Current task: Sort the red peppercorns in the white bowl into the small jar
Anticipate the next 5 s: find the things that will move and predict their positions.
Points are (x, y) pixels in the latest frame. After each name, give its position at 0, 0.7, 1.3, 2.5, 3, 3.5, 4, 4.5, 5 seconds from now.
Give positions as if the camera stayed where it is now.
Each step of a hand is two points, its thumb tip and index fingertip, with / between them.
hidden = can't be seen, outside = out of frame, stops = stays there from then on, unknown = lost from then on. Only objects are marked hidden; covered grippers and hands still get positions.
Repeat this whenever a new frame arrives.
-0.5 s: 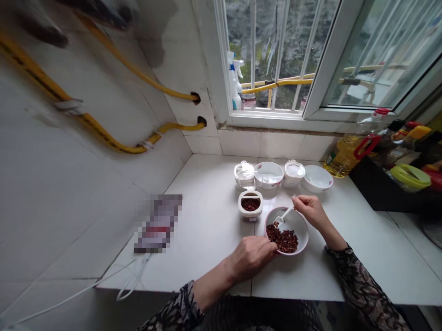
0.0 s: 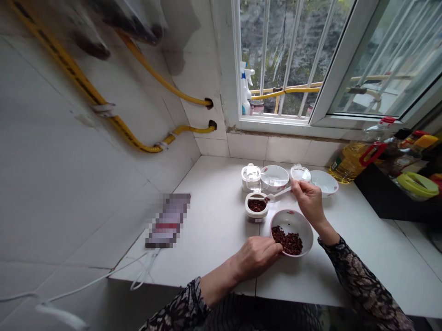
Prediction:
small white plastic spoon: (278, 194) (292, 208) (287, 219) (284, 206) (271, 198) (294, 219) (296, 222) (291, 216) (290, 220)
right hand: (291, 182)/(294, 197) (300, 195)/(309, 210) (291, 204)/(301, 218) (294, 191)/(297, 205) (281, 191)/(286, 203) (295, 207)/(307, 219) (300, 204)/(314, 216) (293, 209)/(306, 221) (297, 203)/(308, 215)

